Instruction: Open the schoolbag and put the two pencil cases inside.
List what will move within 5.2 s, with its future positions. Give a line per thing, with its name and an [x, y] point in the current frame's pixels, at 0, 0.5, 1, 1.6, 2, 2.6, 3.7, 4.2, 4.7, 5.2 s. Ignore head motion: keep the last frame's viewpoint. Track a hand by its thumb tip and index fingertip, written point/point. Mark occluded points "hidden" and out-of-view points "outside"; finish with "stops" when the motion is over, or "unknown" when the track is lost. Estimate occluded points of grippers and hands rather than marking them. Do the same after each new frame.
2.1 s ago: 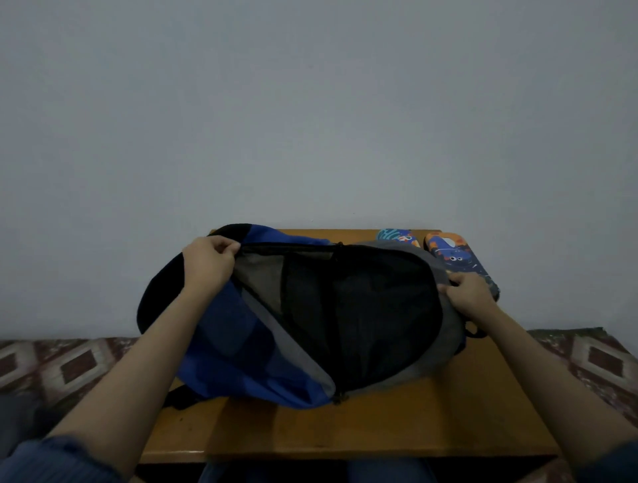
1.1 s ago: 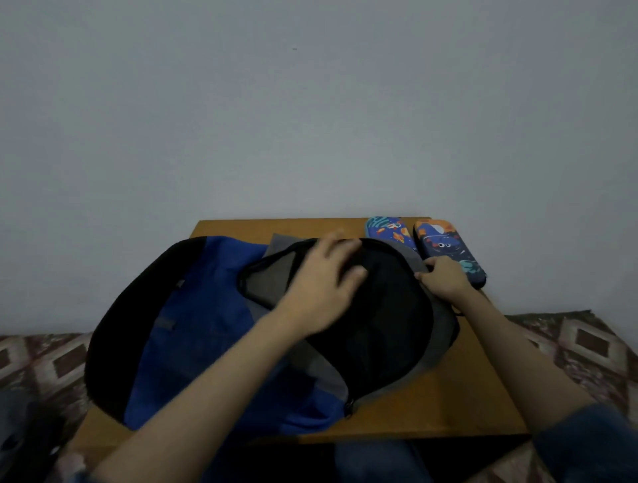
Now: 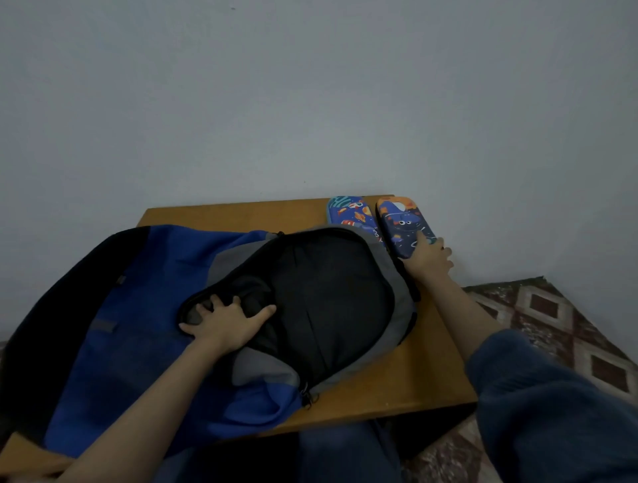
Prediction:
blue, gray and black backpack: [214, 334] [214, 334] [221, 330] [208, 336] [199, 335] [197, 334] [197, 339] [199, 335] [191, 340] [187, 337]
navy pencil case with planet print: [408, 227] [408, 227] [367, 226] [274, 317] [258, 323] [269, 324] stops
blue pencil case with colorful spaceship print: [355, 218] [355, 218] [355, 218] [355, 218] [355, 218] [355, 218] [359, 220] [343, 252] [293, 256] [267, 264]
left hand: [273, 305]/[237, 292] [266, 311]/[236, 291] [238, 299]/[235, 291] [214, 280]/[210, 265] [204, 279]/[198, 254] [217, 297]/[205, 273] [216, 298]/[204, 273] [202, 285]/[196, 279] [198, 267]/[193, 252] [199, 261]/[194, 240]
right hand: [392, 255]/[422, 231] [393, 249]/[420, 225] [381, 256]/[382, 216] [310, 349]/[296, 302] [281, 358]/[264, 304] [338, 242]/[343, 242] [370, 221]/[386, 218] [381, 219]/[374, 227] [320, 218]/[326, 238] [273, 233]/[283, 244]

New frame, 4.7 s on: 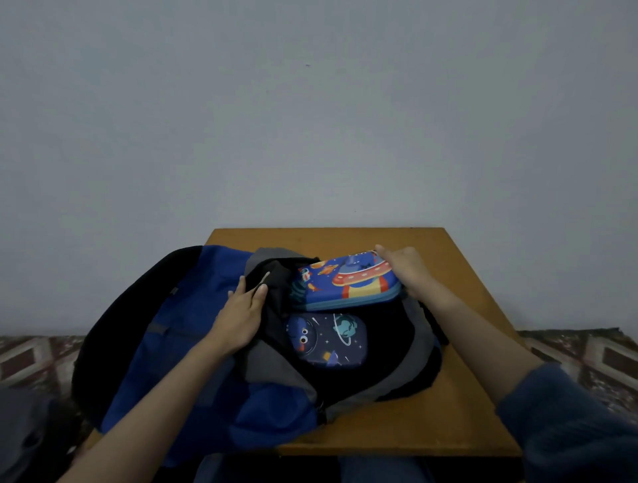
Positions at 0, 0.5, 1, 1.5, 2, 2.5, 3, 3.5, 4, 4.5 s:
blue, gray and black backpack: [251, 351] [249, 347] [247, 352] [255, 352] [260, 343] [259, 349] [254, 347] [253, 342] [222, 328] [192, 335]
blue pencil case with colorful spaceship print: [345, 281] [319, 285] [332, 289] hidden hidden hidden hidden hidden hidden hidden
left hand: [263, 284]/[258, 270] [265, 278]/[260, 260] [295, 267]/[281, 230] [329, 259]/[331, 234] [320, 349]/[321, 323] [323, 391]/[321, 390] [323, 366]/[303, 399] [320, 390]/[304, 400] [258, 337]/[248, 342] [303, 362]/[279, 371]
right hand: [374, 247]/[378, 266] [328, 258]/[336, 269] [350, 270]/[347, 268] [427, 240]/[415, 243] [347, 334]/[338, 318] [336, 397]/[354, 405] [311, 386]/[330, 378] [332, 367]/[339, 378] [404, 293]/[415, 314] [304, 329]/[322, 349]

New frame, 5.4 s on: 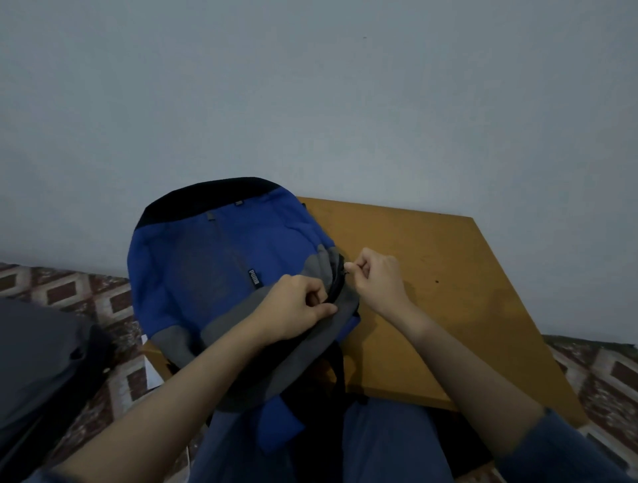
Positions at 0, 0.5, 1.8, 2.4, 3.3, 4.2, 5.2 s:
blue, gray and black backpack: [237, 284] [244, 280] [309, 293] [344, 298] [346, 288] [350, 217] [352, 235]
left hand: [337, 303]/[322, 309] [357, 288]/[344, 297] [299, 263]/[293, 264] [348, 275]/[343, 280] [283, 233]/[277, 235] [257, 157]/[258, 155] [317, 246]/[300, 214]
right hand: [346, 260]/[359, 273] [379, 245]/[388, 258] [351, 301]/[321, 279] [382, 264]/[383, 235] [392, 221]/[392, 225] [431, 150]/[428, 161] [375, 251]/[390, 229]

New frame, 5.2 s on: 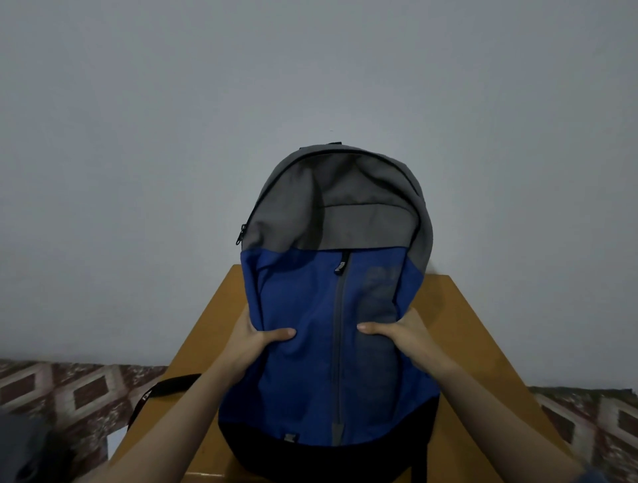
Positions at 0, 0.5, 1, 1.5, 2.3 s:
blue, gray and black backpack: [334, 314] [321, 210] [312, 172] [311, 206] [306, 206]
left hand: [299, 331]/[282, 295] [288, 223]/[270, 199] [282, 192]/[270, 176] [278, 211]/[268, 214] [279, 225]/[267, 195]
right hand: [358, 327]/[370, 304] [346, 217]/[351, 198] [331, 189]/[337, 175] [333, 217]/[337, 209] [330, 225]/[344, 184]

